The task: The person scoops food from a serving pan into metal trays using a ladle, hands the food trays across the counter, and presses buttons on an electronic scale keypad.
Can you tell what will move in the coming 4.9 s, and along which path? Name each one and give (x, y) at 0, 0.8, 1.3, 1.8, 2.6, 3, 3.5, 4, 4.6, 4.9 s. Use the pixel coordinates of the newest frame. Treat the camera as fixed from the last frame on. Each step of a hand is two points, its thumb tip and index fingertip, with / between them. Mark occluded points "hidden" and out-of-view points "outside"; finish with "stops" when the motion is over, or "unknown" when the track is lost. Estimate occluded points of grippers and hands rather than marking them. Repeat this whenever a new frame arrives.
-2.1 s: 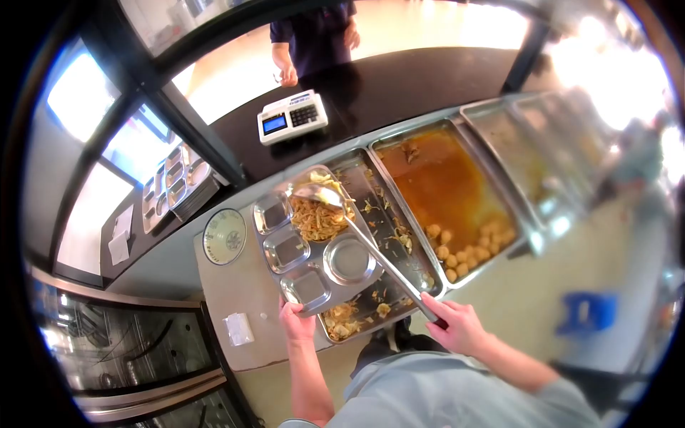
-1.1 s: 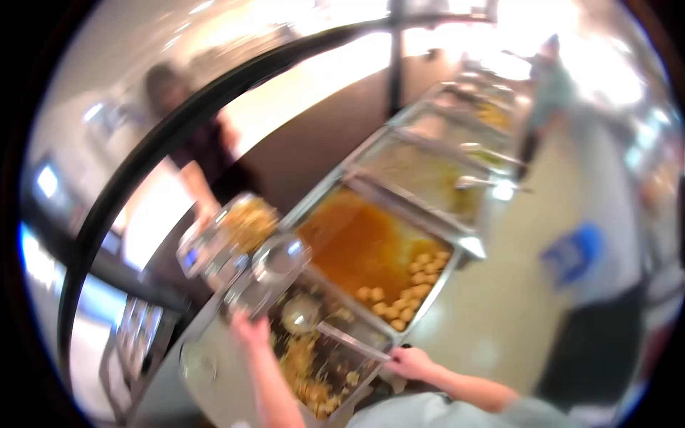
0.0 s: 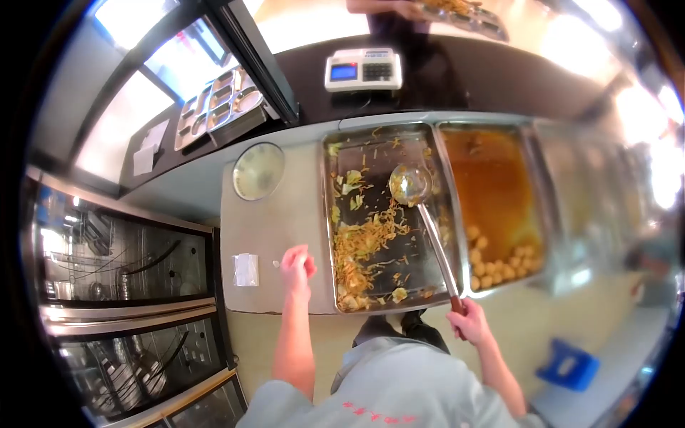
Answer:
large round ladle with dark red handle: (433, 238) (425, 253) stops
left hand: (304, 251)/(306, 248) (346, 258)/(346, 257) (543, 347)/(540, 346) (572, 318)/(568, 319) (604, 293)/(600, 296) (612, 288)/(608, 290) (614, 289)/(610, 292) (598, 311)/(589, 306) (598, 308)/(592, 305) (593, 310)/(588, 308)
right hand: (448, 313)/(451, 312) (479, 345)/(477, 344) (507, 397)/(504, 398) (583, 348)/(582, 349) (615, 282)/(615, 278) (615, 284)/(614, 279) (621, 297)/(619, 298) (614, 297)/(612, 300) (606, 307)/(603, 309) (610, 299)/(607, 303)

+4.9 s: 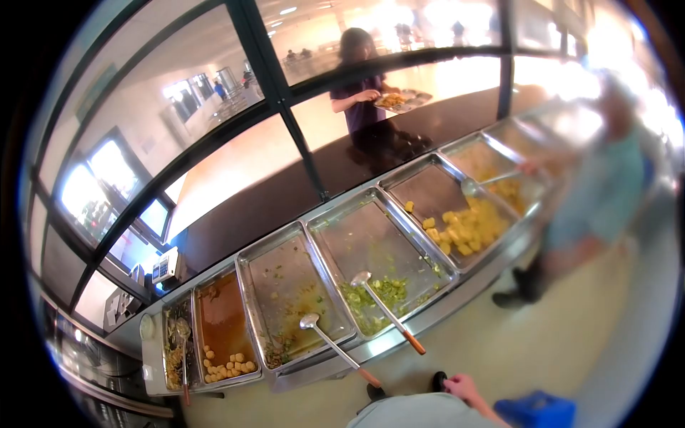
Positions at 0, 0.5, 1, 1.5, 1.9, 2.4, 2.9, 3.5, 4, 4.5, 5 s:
small ladle with orange wooden handle: (387, 311) (387, 311) (387, 311) (382, 307) (377, 305) (396, 295) (414, 302) (408, 305) stops
left hand: (344, 412)/(342, 409) (334, 425)/(335, 424) (337, 426)/(338, 426) outside outside outside (340, 424)/(342, 423) (348, 415)/(350, 416) (341, 427)/outside (346, 421)/(348, 422) (347, 418)/(348, 419)
right hand: (446, 382)/(446, 386) (461, 377)/(462, 381) (434, 358)/(443, 356) (396, 341)/(402, 333) (397, 332)/(393, 321) (412, 333)/(410, 318) (430, 343)/(430, 327) (421, 342)/(423, 330) (420, 344)/(427, 337) stops

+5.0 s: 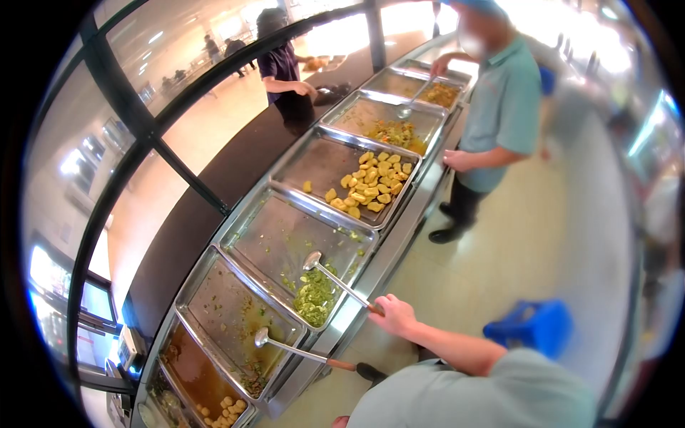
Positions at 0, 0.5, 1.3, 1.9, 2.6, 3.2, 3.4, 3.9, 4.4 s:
right hand: (371, 315)/(377, 304) (427, 302)/(431, 306) (456, 324)/(458, 331) (456, 327)/(459, 334) (461, 332)/(465, 337) stops

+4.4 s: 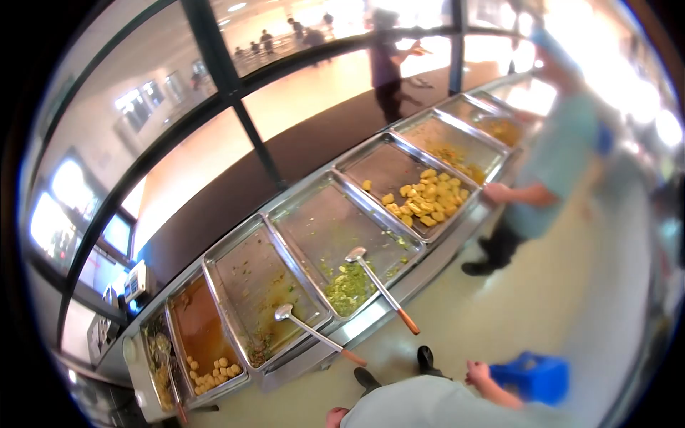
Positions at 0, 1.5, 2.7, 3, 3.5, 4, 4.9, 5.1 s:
small white tissue wad: hidden hidden hidden hidden (146, 393) (146, 393) (138, 368) (130, 322)
left hand: (348, 408)/(348, 406) outside outside outside outside (150, 413)/(150, 412) (125, 364)/(126, 362) (140, 369)/(135, 362)
right hand: (468, 362)/(469, 367) (424, 358)/(427, 357) (338, 413)/(342, 409) (292, 412)/(296, 411) (248, 426)/(253, 426) (161, 379)/(162, 378) (126, 363)/(128, 363) (121, 322)/(122, 322)

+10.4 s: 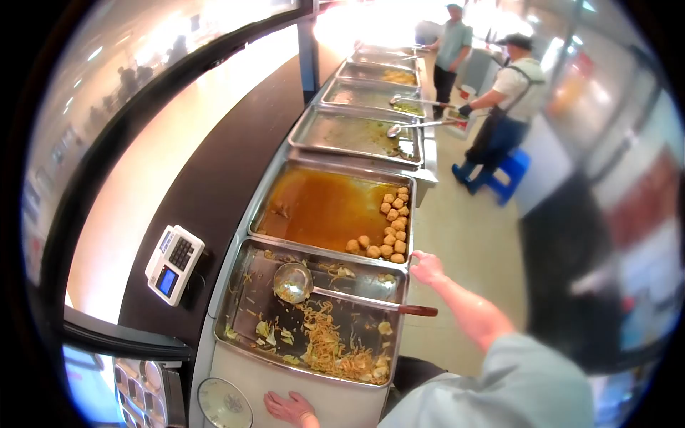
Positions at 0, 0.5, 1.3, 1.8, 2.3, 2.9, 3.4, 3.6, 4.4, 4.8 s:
right hand: (413, 268)/(412, 255) (384, 263)/(382, 263) (227, 268)/(224, 266) (193, 245)/(189, 243) (180, 243)/(178, 244) (186, 239)/(184, 237) stops

